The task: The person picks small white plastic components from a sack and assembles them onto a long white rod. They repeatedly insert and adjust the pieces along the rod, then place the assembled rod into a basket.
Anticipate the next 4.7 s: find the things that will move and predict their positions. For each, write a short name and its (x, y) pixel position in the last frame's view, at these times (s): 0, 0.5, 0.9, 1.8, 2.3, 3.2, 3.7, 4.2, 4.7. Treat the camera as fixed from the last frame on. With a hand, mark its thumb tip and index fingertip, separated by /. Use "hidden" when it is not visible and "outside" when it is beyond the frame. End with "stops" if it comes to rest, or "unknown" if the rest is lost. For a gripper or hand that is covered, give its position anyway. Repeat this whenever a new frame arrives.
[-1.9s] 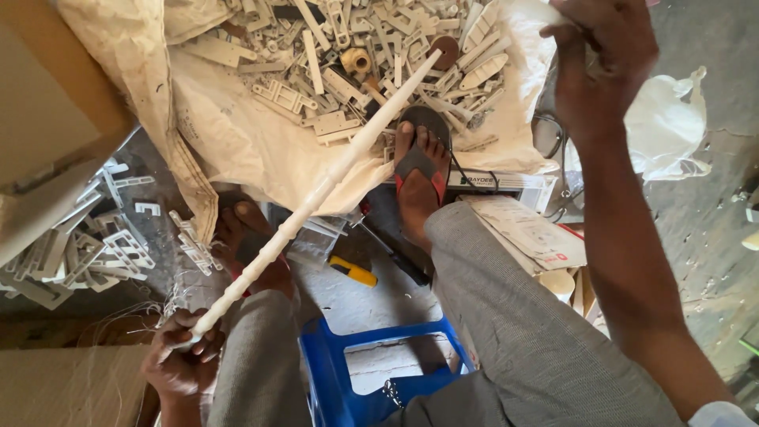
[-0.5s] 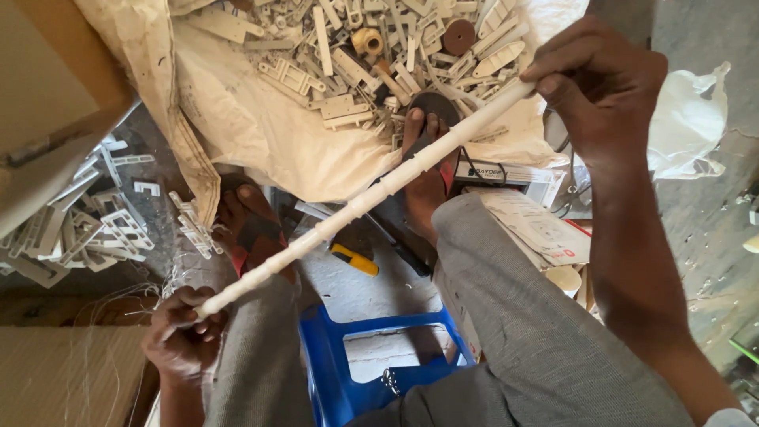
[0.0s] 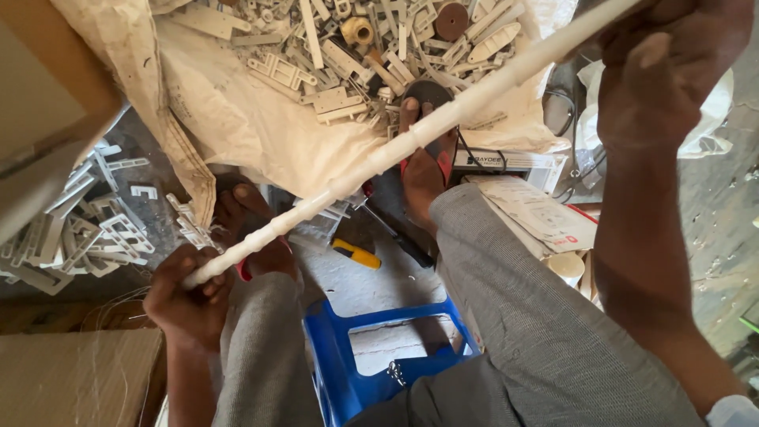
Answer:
long white rod of stacked nozzles: (391, 154) (370, 157) (379, 169) (356, 183) (344, 182) (379, 199) (383, 209) (426, 210) (422, 190)
white tapered plastic nozzle: (587, 26) (539, 35) (564, 45) (490, 90) (461, 81) (502, 112) (514, 128) hidden hidden
white tapered nozzle section: hidden hidden hidden hidden (647, 18) (647, 63) (659, 75) (669, 87) (677, 78)
left hand: (182, 262)/(186, 276) (188, 265)/(194, 272) (172, 275)/(178, 292) (162, 302)/(184, 309) (189, 297)/(208, 303) (203, 303)/(223, 304) (202, 303)/(220, 300) (203, 306)/(223, 301) (206, 302)/(224, 294)
right hand: (633, 42)/outside (512, 26)/(532, 8) (492, 57)/(499, 28) unknown

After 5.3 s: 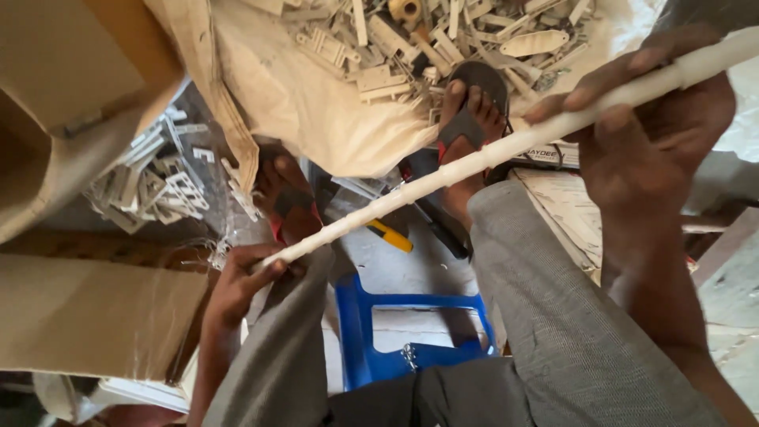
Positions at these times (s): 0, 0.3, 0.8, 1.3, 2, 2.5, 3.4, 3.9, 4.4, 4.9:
long white rod of stacked nozzles: (457, 172) (441, 141) (410, 132) (394, 134) (411, 114) (391, 153) (363, 180) (352, 185) (347, 197) (290, 225)
white tapered nozzle section: (723, 53) (665, 13) (525, 5) outside outside (510, 5) (449, 58) (417, 63) (431, 52) (566, 7)
left hand: (283, 264)/(292, 263) (293, 247)/(301, 240) (307, 241)/(311, 241) (308, 238)/(317, 230) (303, 240)/(313, 246) (307, 239)/(317, 246) (329, 215)/(349, 225) (339, 198)/(349, 226) (337, 204)/(342, 233) (294, 192)/(308, 222)
right hand: (605, 92)/(626, 56) (585, 47)/outside (448, 73)/(474, 6) (434, 68)/outside (485, 17)/outside (431, 76)/(460, 12) (388, 133)/(400, 93) (377, 114)/(396, 78) (422, 34)/(431, 38) (566, 2)/outside

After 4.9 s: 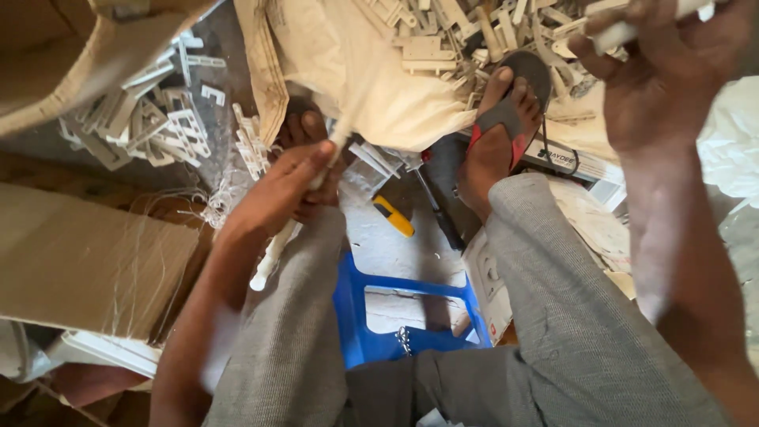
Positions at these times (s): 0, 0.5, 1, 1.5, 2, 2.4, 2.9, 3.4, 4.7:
long white rod of stacked nozzles: (314, 178) (167, 185) (214, 263) outside outside outside outside outside (547, 205)
white tapered nozzle section: (658, 17) outside outside (656, 315) (606, 220) (547, 199) (564, 189) hidden hidden
left hand: (329, 142)/(332, 180) (134, 110)/(176, 160) (210, 134)/(241, 208) unknown
right hand: (660, 11)/outside outside (747, 421)/outside (562, 342)/(606, 330) (542, 257)/(584, 246) (529, 251)/(543, 239) (540, 243)/(539, 243) (539, 288)/(549, 270) (534, 314)/(550, 311)

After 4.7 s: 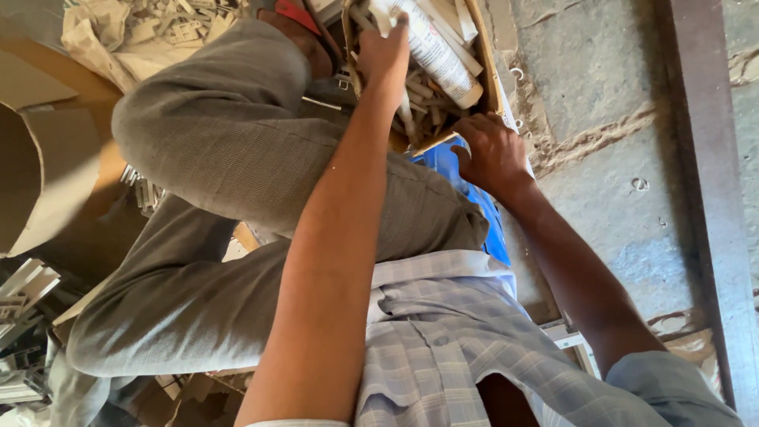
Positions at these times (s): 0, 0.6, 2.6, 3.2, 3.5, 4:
left hand: (402, 17)/(374, 25) (400, 0)/outside (204, 98)/(206, 98) (210, 100)/(214, 101) (210, 103)/(213, 104) (212, 106)/(216, 106)
right hand: (455, 149)/(457, 132) (451, 153)/(453, 132) outside outside outside outside

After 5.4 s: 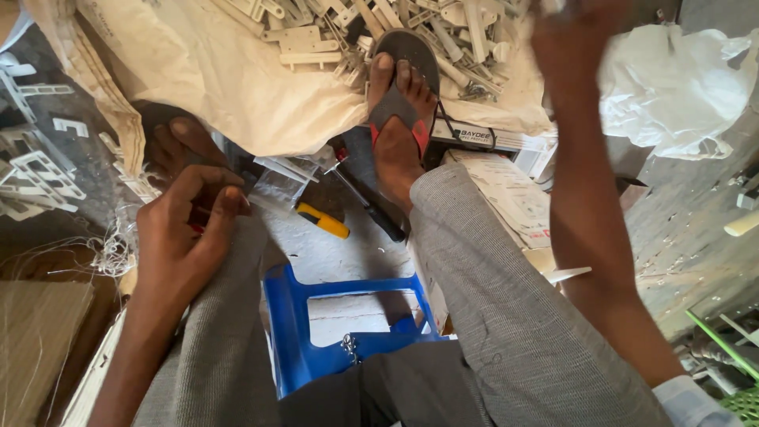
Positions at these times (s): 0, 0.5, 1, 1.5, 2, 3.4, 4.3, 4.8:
white plastic nozzle: hidden hidden hidden hidden (543, 15) (279, 209) (240, 192) (245, 210)
white conical plastic nozzle: hidden hidden hidden hidden hidden (318, 208) (351, 124) (334, 140)
slim white plastic nozzle: hidden hidden hidden hidden hidden (328, 181) (377, 142) (369, 149)
thin white plastic stick: hidden hidden hidden hidden hidden hidden (313, 183) (307, 207)
left hand: (234, 191)/(234, 182) (234, 192)/(233, 182) (227, 191)/(231, 185) (228, 193)/(233, 186) (231, 194)/(231, 186) (282, 226)/(268, 174) (242, 194)/(224, 146) (279, 211)/(275, 197)
right hand: (543, 4)/outside (449, 34)/(454, 12) (445, 45)/(460, 37) outside (532, 22)/(552, 29) (286, 212)/(280, 206) (347, 138)/(327, 120) (325, 154)/(318, 152)

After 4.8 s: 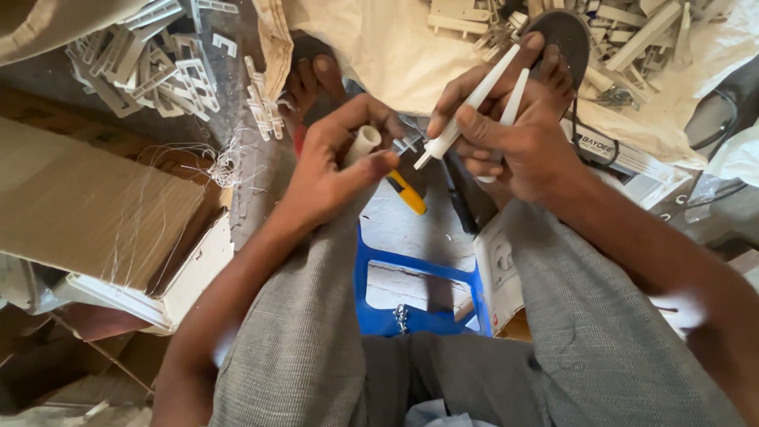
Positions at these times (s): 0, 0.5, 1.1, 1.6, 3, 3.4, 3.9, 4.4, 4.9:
white plastic nozzle: (361, 147) (380, 173) (365, 125) (403, 124) (415, 145) (407, 153) (397, 162) (397, 166) (398, 169)
white conical plastic nozzle: (474, 100) (459, 110) (613, 32) (571, 58) (494, 102) (476, 124) (468, 132) (457, 144) (458, 150)
slim white plastic nozzle: (508, 119) (497, 121) (674, 47) (618, 81) (514, 142) (474, 170) (464, 189) (536, 127) (512, 142)
thin white plastic stick: (422, 160) (419, 175) (411, 94) hidden hidden hidden hidden hidden hidden
left hand: (393, 157)/(391, 142) (425, 190)/(411, 170) (409, 121)/(398, 119) (454, 138)/(448, 96) (446, 150)/(443, 131) (448, 160)/(439, 139) (425, 169)/(426, 151) (426, 170)/(420, 165) (419, 175)/(418, 171)
right hand: (462, 112)/(450, 109) (453, 119)/(435, 119) (657, 2)/(619, 27) (585, 57)/(571, 46) (506, 128)/(464, 88) (479, 146)/(442, 117) (464, 149)/(421, 111) (492, 156)/(514, 57) (471, 181)/(489, 71)

